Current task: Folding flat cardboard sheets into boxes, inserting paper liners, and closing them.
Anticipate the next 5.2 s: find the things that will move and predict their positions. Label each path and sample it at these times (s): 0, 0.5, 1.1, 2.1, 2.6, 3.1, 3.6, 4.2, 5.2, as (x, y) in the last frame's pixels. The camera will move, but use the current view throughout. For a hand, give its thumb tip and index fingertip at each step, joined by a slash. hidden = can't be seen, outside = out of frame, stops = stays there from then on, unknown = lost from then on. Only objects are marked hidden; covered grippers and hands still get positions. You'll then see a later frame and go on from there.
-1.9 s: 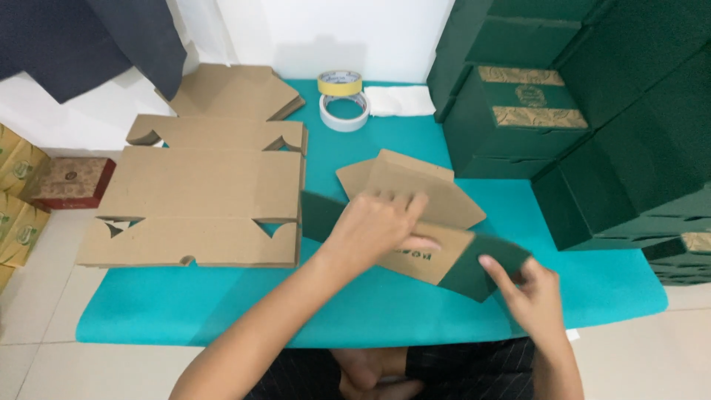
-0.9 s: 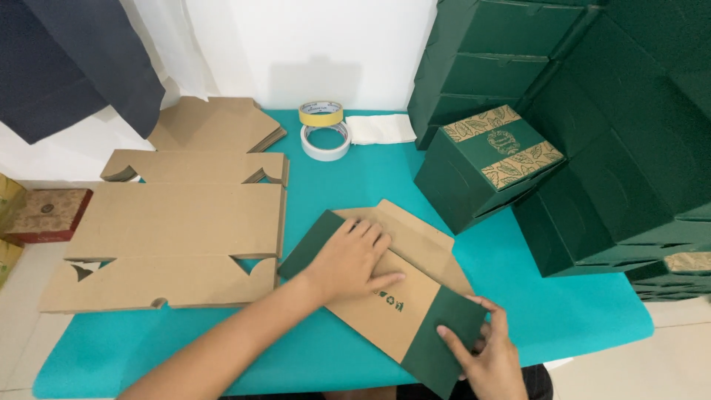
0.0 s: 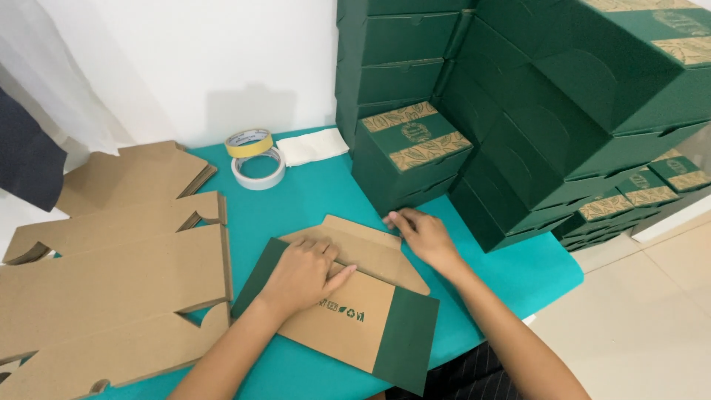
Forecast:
green and brown folding cardboard box: (342, 294) (343, 295) (356, 297) (340, 319) (317, 340) (307, 325) (314, 323) stops
left hand: (355, 268)/(333, 259) (353, 268)/(337, 258) (365, 279)/(332, 266) outside outside outside outside/(293, 390) outside/(358, 374) (410, 386)/(391, 344)
right hand: (392, 219)/(388, 224) (392, 203)/(388, 206) (394, 239)/(390, 225) (397, 393)/(373, 359) outside/(335, 394) (322, 368)/(317, 323) outside/(358, 359) (375, 352)/(383, 311) (412, 323)/(422, 287)

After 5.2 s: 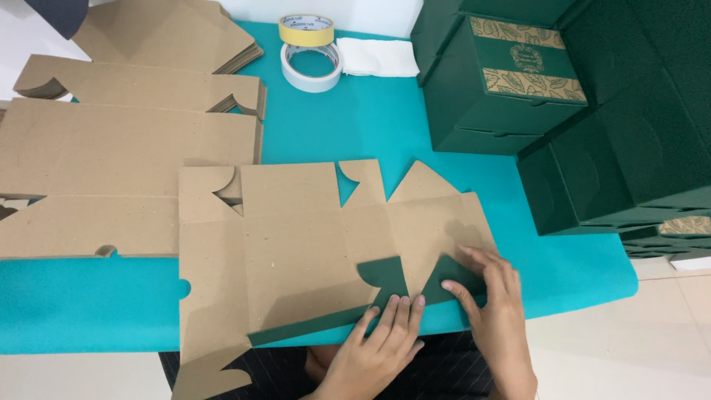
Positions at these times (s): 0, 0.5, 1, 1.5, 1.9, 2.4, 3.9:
left hand: (425, 344)/(420, 300) (426, 333)/(418, 308) (424, 331)/(417, 316) (419, 335)/(421, 307) (422, 333)/(420, 306) (416, 341)/(424, 303) (391, 324)/(389, 294)
right hand: (446, 284)/(469, 251) (450, 283)/(493, 238) (450, 250)/(458, 213) (444, 215)/(435, 159) (424, 240)/(418, 197) (406, 247)/(410, 198) (356, 255)/(352, 220)

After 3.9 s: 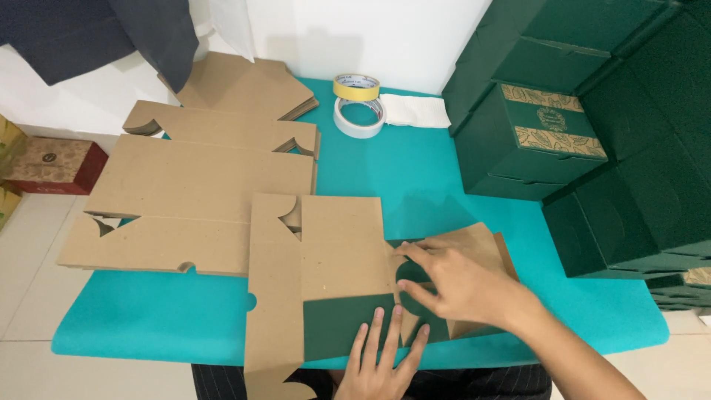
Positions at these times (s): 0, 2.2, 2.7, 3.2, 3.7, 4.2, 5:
green and brown folding cardboard box: (372, 280) (395, 292) (371, 284) (361, 273) (387, 253) stops
left hand: (428, 355)/(428, 325) (205, 347)/(205, 340) (249, 355)/(276, 360) outside/(349, 390) (347, 350)/(348, 342) (327, 343)/(317, 341) (338, 346)/(333, 343)
right hand: (401, 285)/(395, 253) (453, 376)/(457, 355) (494, 296)/(510, 265) (425, 302)/(423, 267) (407, 314)/(410, 311) (397, 313)/(403, 306) (393, 321)/(397, 318)

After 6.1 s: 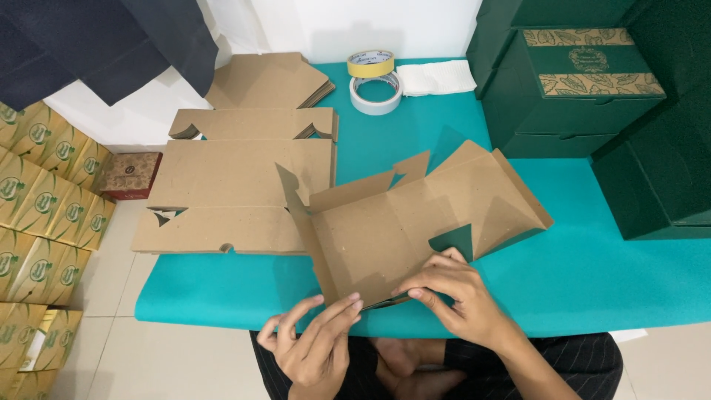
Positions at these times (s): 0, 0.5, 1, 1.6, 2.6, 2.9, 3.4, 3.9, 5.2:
green and brown folding cardboard box: (405, 224) (410, 225) (421, 225) (432, 213) (426, 211) (420, 211) (422, 212) (445, 208) (445, 237)
left hand: (342, 312)/(359, 305) (363, 305)/(368, 305) (367, 298)/(361, 302) (372, 297)/(370, 301) (376, 301)/(377, 306) (377, 300)/(373, 306) (389, 306)/(385, 301) (277, 323)/(288, 299) (407, 300)/(400, 278)
right hand: (410, 290)/(399, 294) (465, 265)/(466, 235) (478, 286)/(463, 278) (443, 279)/(432, 273) (441, 292)/(425, 287) (432, 303)/(410, 295) (403, 317)/(399, 289) (489, 262)/(479, 252) (489, 347)/(484, 340)

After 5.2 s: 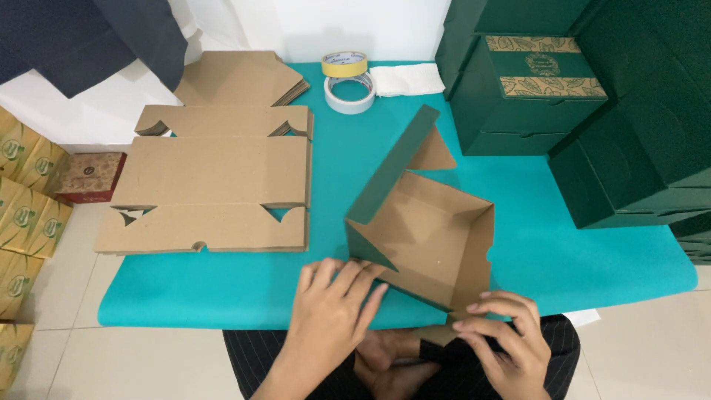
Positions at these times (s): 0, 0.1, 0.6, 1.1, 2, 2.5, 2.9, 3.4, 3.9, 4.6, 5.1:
green and brown folding cardboard box: (420, 228) (427, 227) (431, 224) (426, 231) (402, 221) (413, 225) (410, 220) (422, 223) (421, 219) stops
left hand: (386, 288)/(379, 267) (403, 292)/(385, 279) (403, 282)/(383, 287) (397, 294)/(396, 305) (337, 322)/(374, 300) (381, 311)/(380, 303) (372, 290)/(375, 293) (374, 288)/(385, 284) (384, 286)/(389, 280) (372, 279)/(382, 279) (378, 277)/(384, 280)
right hand: (463, 329)/(458, 323) (469, 314)/(474, 312) (471, 295)/(474, 293) (463, 303)/(469, 300) (463, 306)/(435, 287) (432, 293)/(429, 288) (440, 289)/(436, 298) (433, 290)/(430, 289) (429, 289)/(420, 287) (416, 294)/(401, 288) (424, 294)/(417, 295)

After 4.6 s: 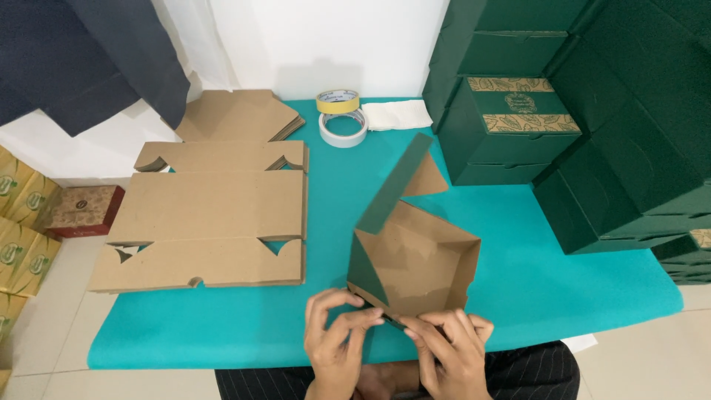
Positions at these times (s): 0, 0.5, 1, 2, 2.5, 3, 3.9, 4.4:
green and brown folding cardboard box: (411, 250) (413, 249) (411, 250) (410, 258) (409, 257) (415, 259) (390, 252) (379, 270)
left hand: (371, 312)/(381, 312) (377, 311)/(384, 313) (378, 310)/(386, 311) (365, 305)/(371, 303) (367, 294)/(363, 301) (369, 306)/(376, 296) (339, 272)/(328, 227) (323, 282)/(309, 246)
right hand: (415, 326)/(400, 320) (422, 325)/(415, 326) (415, 325)/(409, 326) (422, 320)/(418, 317) (429, 323)/(410, 320) (410, 318)/(415, 300) (450, 299)/(445, 267) (463, 193)/(448, 177)

